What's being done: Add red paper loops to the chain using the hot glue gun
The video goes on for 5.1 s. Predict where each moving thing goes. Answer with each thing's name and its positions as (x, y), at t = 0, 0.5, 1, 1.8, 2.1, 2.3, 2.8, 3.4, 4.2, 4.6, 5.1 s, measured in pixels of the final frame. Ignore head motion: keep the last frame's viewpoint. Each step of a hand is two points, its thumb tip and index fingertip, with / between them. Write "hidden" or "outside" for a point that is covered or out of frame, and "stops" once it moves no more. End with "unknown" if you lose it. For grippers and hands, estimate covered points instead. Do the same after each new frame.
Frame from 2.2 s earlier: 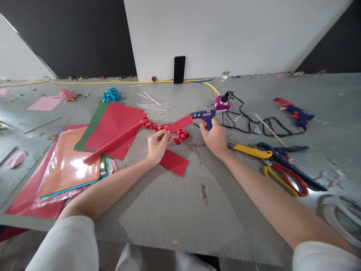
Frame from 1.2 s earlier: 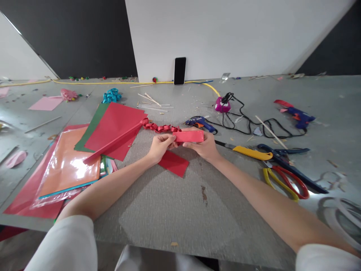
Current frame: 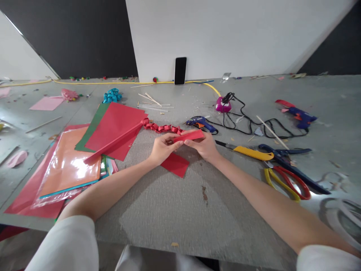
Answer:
left hand: (184, 142)/(181, 138) (183, 139)/(179, 136) (183, 141)/(180, 137) (183, 140)/(179, 138) (182, 140)/(179, 138) (182, 139)/(179, 139) (181, 138)/(177, 139) (183, 140)/(180, 142) (184, 141)/(181, 144) stops
right hand: (183, 141)/(183, 136) (186, 137)/(184, 133) (187, 135)/(185, 132) (187, 136)/(185, 133) (186, 136)/(185, 134) (187, 135)/(185, 134) (190, 132)/(187, 135) (185, 135)/(184, 139) stops

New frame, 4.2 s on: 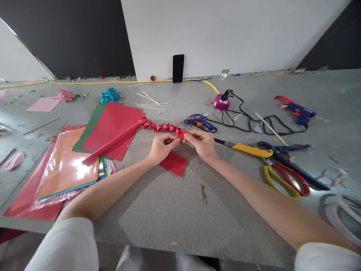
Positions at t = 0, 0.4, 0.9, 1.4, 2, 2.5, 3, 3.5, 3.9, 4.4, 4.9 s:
left hand: (182, 139)/(180, 143) (183, 140)/(180, 143) (183, 141)/(179, 144) (182, 139)/(180, 144) (182, 140)/(180, 144) (182, 141)/(180, 145) (181, 139)/(179, 144) (183, 140)/(180, 144) (184, 142)/(180, 148) (185, 141)/(180, 148) (173, 131)/(170, 135)
right hand: (184, 134)/(183, 138) (184, 134)/(185, 140) (183, 135)/(182, 136) (182, 136)/(180, 137) (185, 132)/(184, 136) (179, 138)/(181, 141) (195, 123)/(197, 134) (184, 134)/(184, 139) (182, 136)/(183, 140) (189, 128)/(188, 134) (186, 135)/(190, 143)

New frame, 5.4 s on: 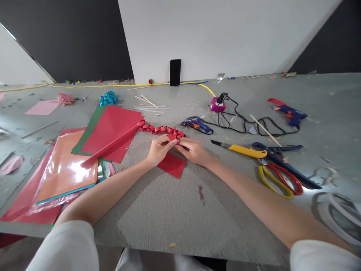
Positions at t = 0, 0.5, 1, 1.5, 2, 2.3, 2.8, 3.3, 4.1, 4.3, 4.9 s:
left hand: (178, 140)/(175, 147) (173, 137)/(171, 143) (179, 142)/(177, 145) (177, 142)/(178, 148) (176, 141)/(179, 145) (176, 140)/(178, 144) (177, 139)/(178, 143) (174, 136)/(175, 141) (172, 134)/(174, 141) stops
right hand: (176, 147)/(177, 152) (177, 147)/(181, 154) (181, 144)/(178, 135) (180, 140)/(182, 141) (180, 138)/(182, 142) (179, 140)/(180, 142) (192, 127)/(201, 126) (196, 125)/(203, 118) (190, 130)/(196, 132) stops

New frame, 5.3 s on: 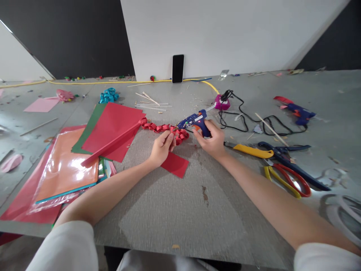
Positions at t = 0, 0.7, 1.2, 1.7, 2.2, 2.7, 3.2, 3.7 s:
red paper strip: (174, 140) (174, 140) (173, 140) (171, 140) (176, 140) (178, 141) (179, 143) (181, 145)
left hand: (174, 132)/(174, 141) (174, 132)/(174, 141) (173, 131)/(174, 140) (169, 129)/(172, 137) (176, 136)/(178, 139) (179, 139)/(178, 139) stops
right hand: (193, 130)/(197, 130) (195, 129)/(198, 130) (195, 129)/(198, 128) (196, 127)/(199, 129) (190, 128)/(194, 123) (179, 142)/(179, 140) (182, 140)/(181, 140) (182, 139)/(182, 141)

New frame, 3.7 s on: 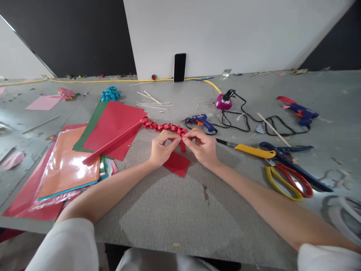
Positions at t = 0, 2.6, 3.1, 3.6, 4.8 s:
red paper strip: (182, 145) (186, 136) (184, 138) (185, 133) (185, 134)
red paper chain: (166, 126) (177, 130) (165, 127) (175, 127) (167, 126)
right hand: (183, 138)/(183, 140) (189, 130)/(189, 131) (187, 130)/(187, 132) (188, 132)/(187, 133) (192, 132)/(190, 136)

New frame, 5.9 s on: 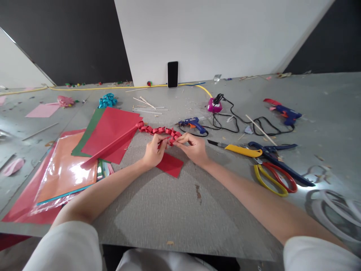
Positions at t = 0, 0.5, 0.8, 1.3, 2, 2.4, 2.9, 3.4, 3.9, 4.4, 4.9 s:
red paper strip: (173, 140) (172, 140) (172, 140) (172, 140) (173, 141) (176, 138) (177, 138) (189, 133) (190, 132) (187, 132) (185, 132)
left hand: (166, 140)/(165, 142) (166, 139)/(165, 142) (166, 139)/(165, 142) (166, 139)/(165, 142) (171, 144)/(173, 145) (172, 142)/(172, 145) (173, 144)/(173, 141) (165, 147)/(175, 137) (172, 147)/(176, 140) (170, 141)/(168, 134) (174, 145)/(170, 138)
right hand: (174, 143)/(178, 145) (179, 139)/(173, 142) (177, 140)/(174, 139) (176, 141)/(177, 145) (176, 144)/(174, 143) (183, 135)/(178, 136) (182, 134)/(182, 141) (186, 130)/(183, 136) (187, 128)/(185, 135) (184, 131)/(180, 134) (179, 134)/(179, 139)

